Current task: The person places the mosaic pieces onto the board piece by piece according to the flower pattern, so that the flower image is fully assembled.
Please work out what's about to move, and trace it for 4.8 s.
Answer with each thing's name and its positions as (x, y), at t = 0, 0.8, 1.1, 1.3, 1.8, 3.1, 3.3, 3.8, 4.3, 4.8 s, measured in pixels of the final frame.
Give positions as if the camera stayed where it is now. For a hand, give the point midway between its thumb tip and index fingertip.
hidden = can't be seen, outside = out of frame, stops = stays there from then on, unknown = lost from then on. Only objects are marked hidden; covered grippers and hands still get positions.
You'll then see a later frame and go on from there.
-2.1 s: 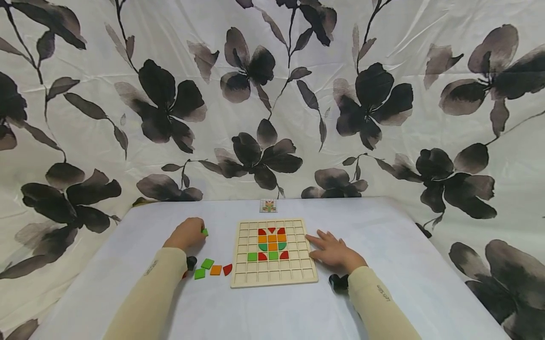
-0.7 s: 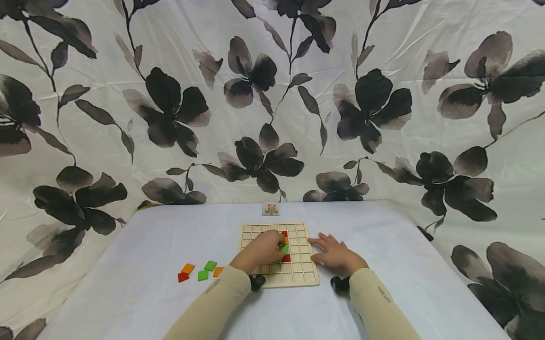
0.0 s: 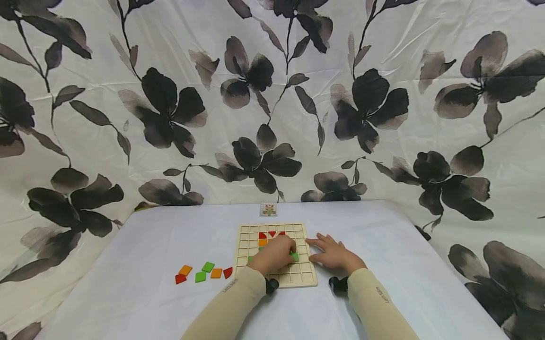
green square tile: (208, 267) (208, 267) (208, 266) (208, 266) (208, 264) (268, 263) (274, 267) stops
left hand: (288, 257) (262, 257) (230, 255) (210, 259) (200, 264) (261, 265) (265, 266) (266, 269) (246, 264) (209, 272)

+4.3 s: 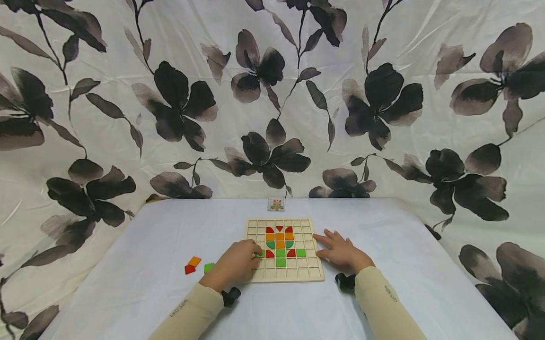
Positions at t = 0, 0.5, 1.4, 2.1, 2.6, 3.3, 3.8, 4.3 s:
orange square tile: (225, 265) (225, 265) (264, 260) (272, 263) stops
orange square tile: (195, 262) (195, 262) (195, 262) (195, 262) (195, 262) (196, 260) (196, 258) (223, 250)
left hand: (254, 258) (218, 264) (258, 261) (265, 260) (256, 261) (198, 254) (186, 260) (216, 252)

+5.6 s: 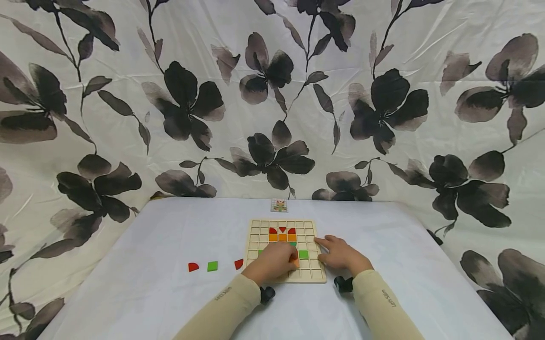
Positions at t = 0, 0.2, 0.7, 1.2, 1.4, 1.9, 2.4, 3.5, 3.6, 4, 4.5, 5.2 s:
red quarter-circle tile: (238, 263) (238, 263) (238, 263) (238, 263) (238, 263) (240, 262) (247, 261) (264, 263) stops
left hand: (288, 262) (288, 262) (283, 268) (250, 254) (233, 257) (231, 262) (241, 257) (258, 259) (258, 258) (241, 250) (203, 256) (190, 264)

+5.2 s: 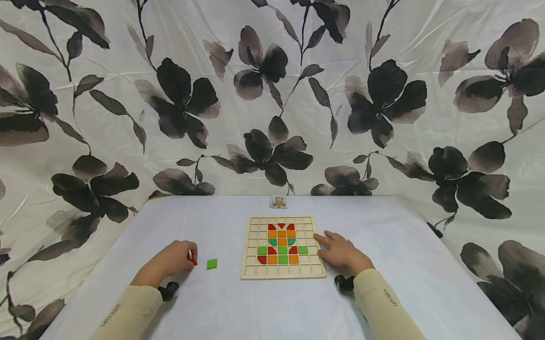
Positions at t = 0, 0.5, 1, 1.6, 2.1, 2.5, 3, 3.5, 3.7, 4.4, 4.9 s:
red quarter-circle tile: (192, 259) (222, 250) (260, 247) (292, 251) (305, 258) stops
left hand: (188, 263) (219, 249) (254, 245) (286, 250) (299, 252) (297, 254) (298, 255) (299, 259) (297, 256) (220, 252) (207, 262)

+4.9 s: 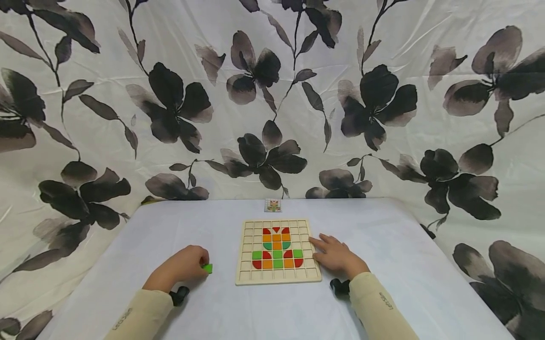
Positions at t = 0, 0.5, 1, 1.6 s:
green square tile: (208, 268) (239, 263) (270, 269) hidden
left hand: (201, 268) (234, 264) (263, 268) unknown

